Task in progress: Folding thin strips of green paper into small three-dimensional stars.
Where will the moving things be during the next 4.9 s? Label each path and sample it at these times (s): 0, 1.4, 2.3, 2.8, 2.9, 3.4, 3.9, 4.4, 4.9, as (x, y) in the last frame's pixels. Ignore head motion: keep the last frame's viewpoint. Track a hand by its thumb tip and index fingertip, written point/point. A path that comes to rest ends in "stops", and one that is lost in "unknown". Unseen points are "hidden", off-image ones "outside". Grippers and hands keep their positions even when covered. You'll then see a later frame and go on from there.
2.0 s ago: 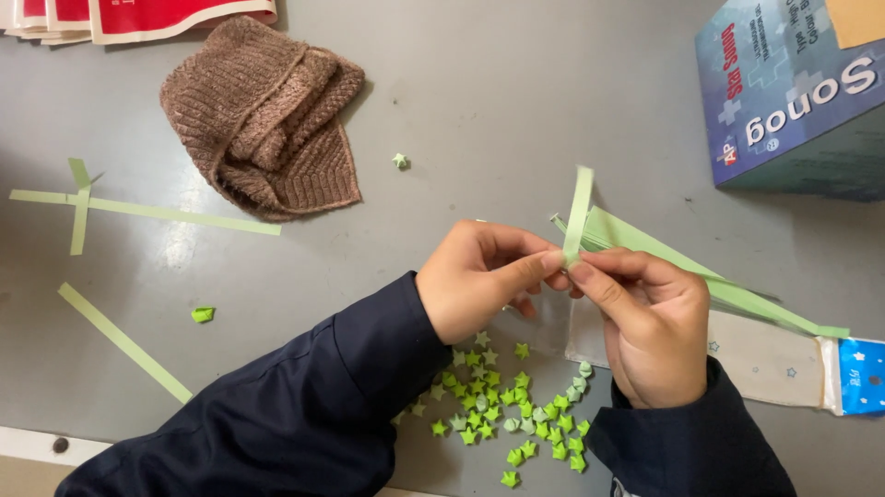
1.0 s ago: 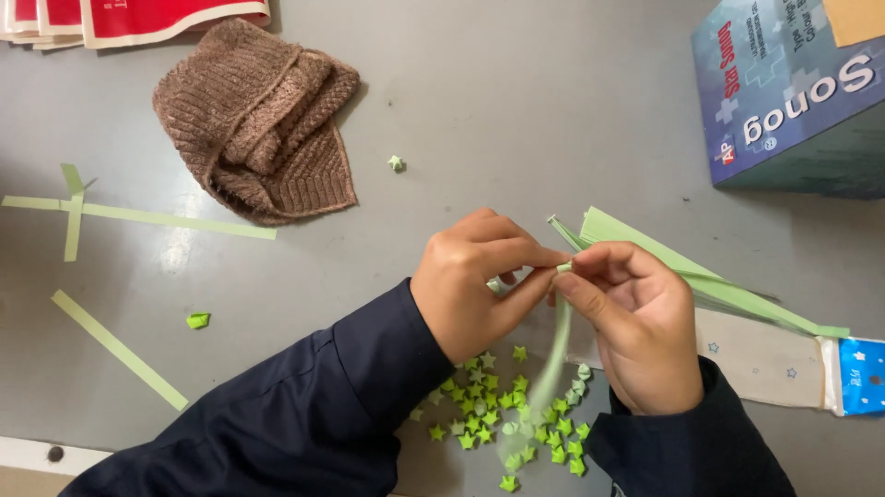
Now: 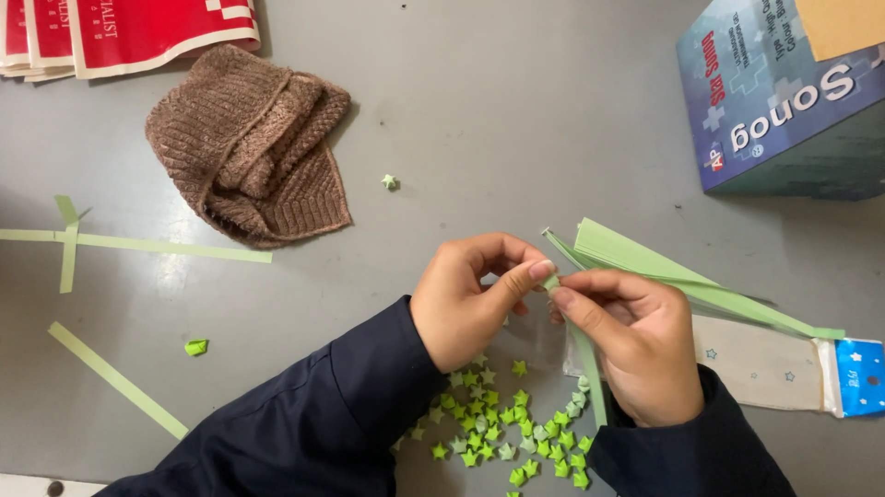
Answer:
pale green paper strip folded into a star: (556, 290) (556, 289) (564, 291) (563, 286) (561, 287) (563, 304) (569, 287) (565, 293) (573, 296)
left hand: (550, 262)/(549, 279) (550, 278)/(552, 287) (556, 280)/(575, 285) (560, 290)/(571, 273) (554, 288)/(567, 275) (557, 297)/(570, 296) (560, 288)/(571, 279) (557, 281)/(566, 281) (563, 294)/(585, 286)
right hand: (557, 296)/(556, 285) (558, 301)/(571, 286) (568, 290)/(582, 282) (567, 294)/(582, 266) (571, 295)/(584, 267) (570, 304)/(585, 280) (565, 292)/(583, 275) stops

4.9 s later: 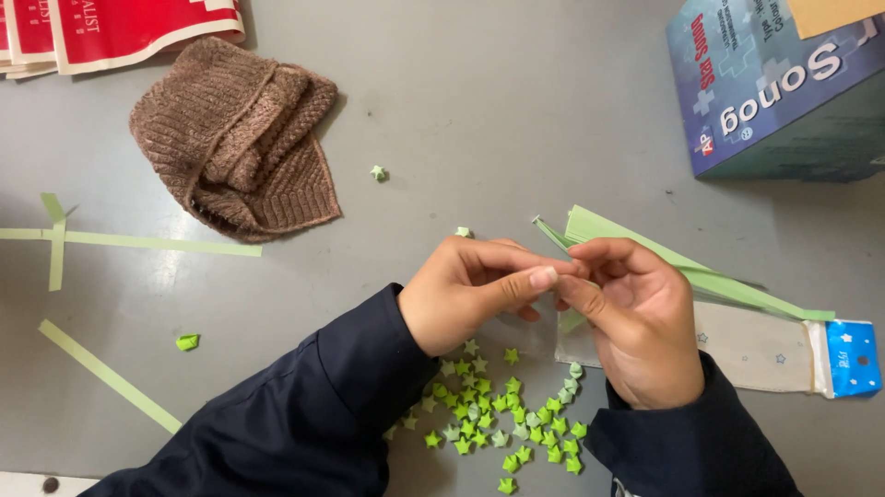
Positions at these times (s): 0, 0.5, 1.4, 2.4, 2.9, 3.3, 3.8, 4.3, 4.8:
left hand: (549, 278)/(571, 270) (544, 266)/(551, 268) (541, 257)/(556, 262) (542, 264)/(553, 251) (553, 280)/(569, 269) (551, 267)/(567, 263) (544, 264)/(556, 269) (555, 279)/(569, 260) (551, 278)/(560, 268)
right hand: (559, 284)/(575, 257) (564, 282)/(575, 255) (565, 279)/(575, 253) (578, 271)/(584, 250) (571, 286)/(581, 262) (562, 279)/(573, 253) (567, 282)/(577, 252) stops

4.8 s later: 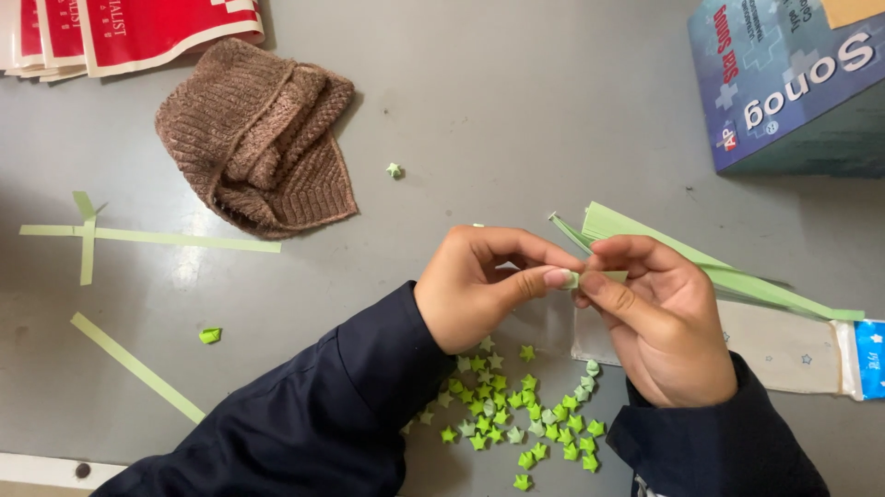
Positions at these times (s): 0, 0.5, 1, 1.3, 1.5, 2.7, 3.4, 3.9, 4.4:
left hand: (568, 276)/(577, 266) (568, 273)/(578, 254) (561, 259)/(565, 258) (567, 266)/(580, 266) (572, 279)/(591, 263) (562, 270)/(576, 270) (567, 270)/(574, 262) (562, 261)/(545, 250) (561, 263)/(562, 257)
right hand: (588, 282)/(596, 252) (587, 279)/(597, 247) (583, 279)/(594, 246) (581, 281)/(595, 250) (589, 276)/(601, 248) (581, 293)/(591, 252) (570, 279)/(588, 250) (556, 282)/(570, 256) (562, 276)/(575, 249)

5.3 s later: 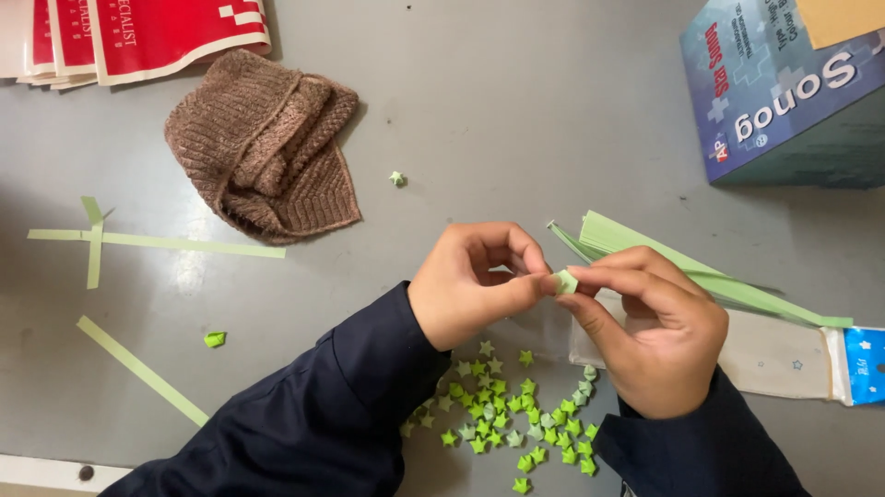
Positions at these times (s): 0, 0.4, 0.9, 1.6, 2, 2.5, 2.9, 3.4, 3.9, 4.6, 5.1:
left hand: (557, 282)/(539, 283) (542, 284)/(526, 285) (559, 283)/(557, 274) (559, 282)/(554, 276) (563, 282)/(567, 267) (558, 282)/(569, 257) (558, 278)/(559, 243) (562, 284)/(561, 261) (563, 296)/(567, 258) (568, 294)/(570, 262) (560, 283)/(559, 289)
right hand: (557, 291)/(574, 273) (555, 292)/(574, 277) (563, 287)/(582, 271) (557, 289)/(575, 270) (558, 290)/(576, 272) (559, 289)/(575, 270) (568, 289)/(566, 268) (571, 289)/(568, 297) (571, 291)/(570, 304) (575, 289)/(568, 296) (565, 298)/(564, 308)

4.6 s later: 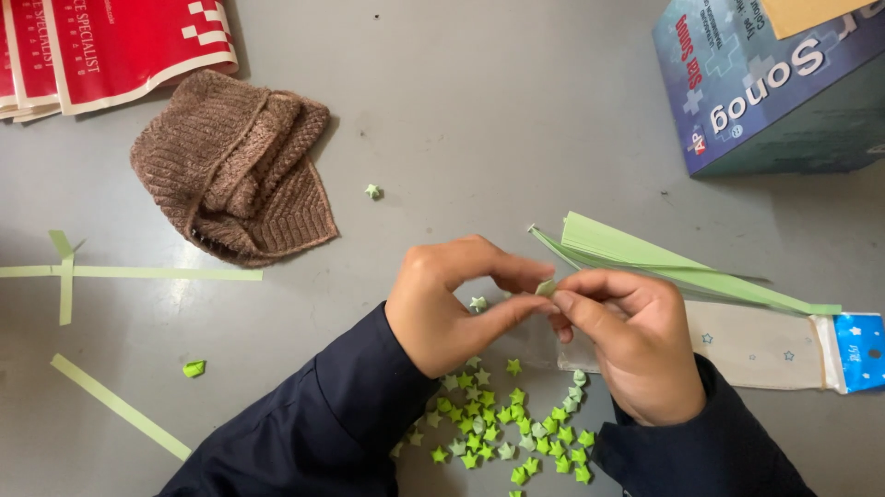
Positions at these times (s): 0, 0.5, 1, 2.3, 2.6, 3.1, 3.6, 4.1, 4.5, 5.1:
pale green paper strip folded into a star: (546, 289) (545, 298) (540, 297) (547, 279) (546, 281) (549, 290) (560, 298) stops
left hand: (548, 305)/(548, 272) (540, 294)/(540, 299) (540, 289)/(541, 291) (541, 279)/(542, 281) (536, 276)/(538, 281) (542, 284)/(537, 297) (542, 299)/(549, 287) (536, 288)/(541, 292) (536, 287)/(539, 293) (528, 288)/(536, 295)
right hand: (559, 296)/(552, 304) (548, 306)/(548, 317) (556, 304)/(549, 311) (551, 283)/(557, 290) (533, 296)/(558, 280) (537, 293)/(551, 282) (548, 311)/(567, 291) (547, 315)/(568, 291) stops

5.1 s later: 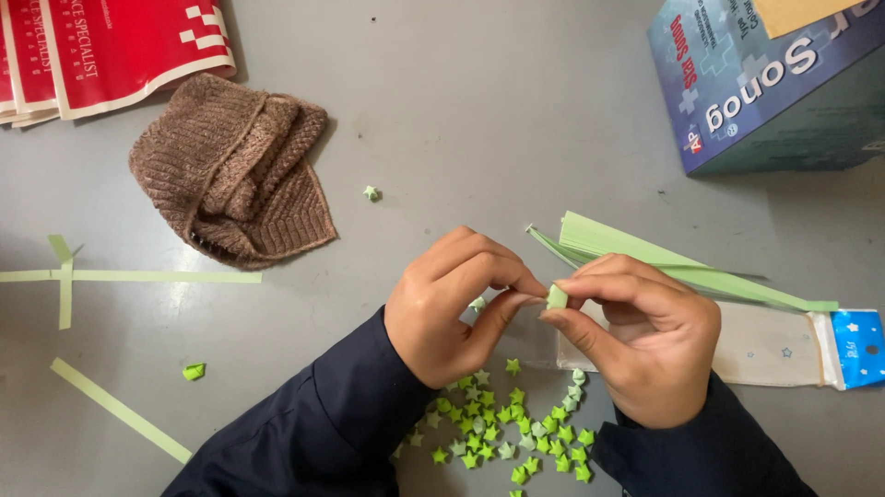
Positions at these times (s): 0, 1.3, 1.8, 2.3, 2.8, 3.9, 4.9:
pale green paper strip folded into a star: (556, 298) (563, 305) (558, 306) (573, 306) (568, 309) (560, 315) (561, 313)
left hand: (525, 284)/(533, 292) (535, 297)/(540, 300) (533, 295)/(533, 300) (547, 305)/(548, 302) (544, 309)/(551, 308) (537, 307)/(540, 309) (538, 309)/(544, 312)
right hand: (541, 315)/(561, 290) (551, 327)/(566, 300) (545, 329)/(564, 302) (561, 327)/(579, 299) (554, 333)/(568, 304) (563, 339)/(555, 301) (550, 339)/(567, 309)

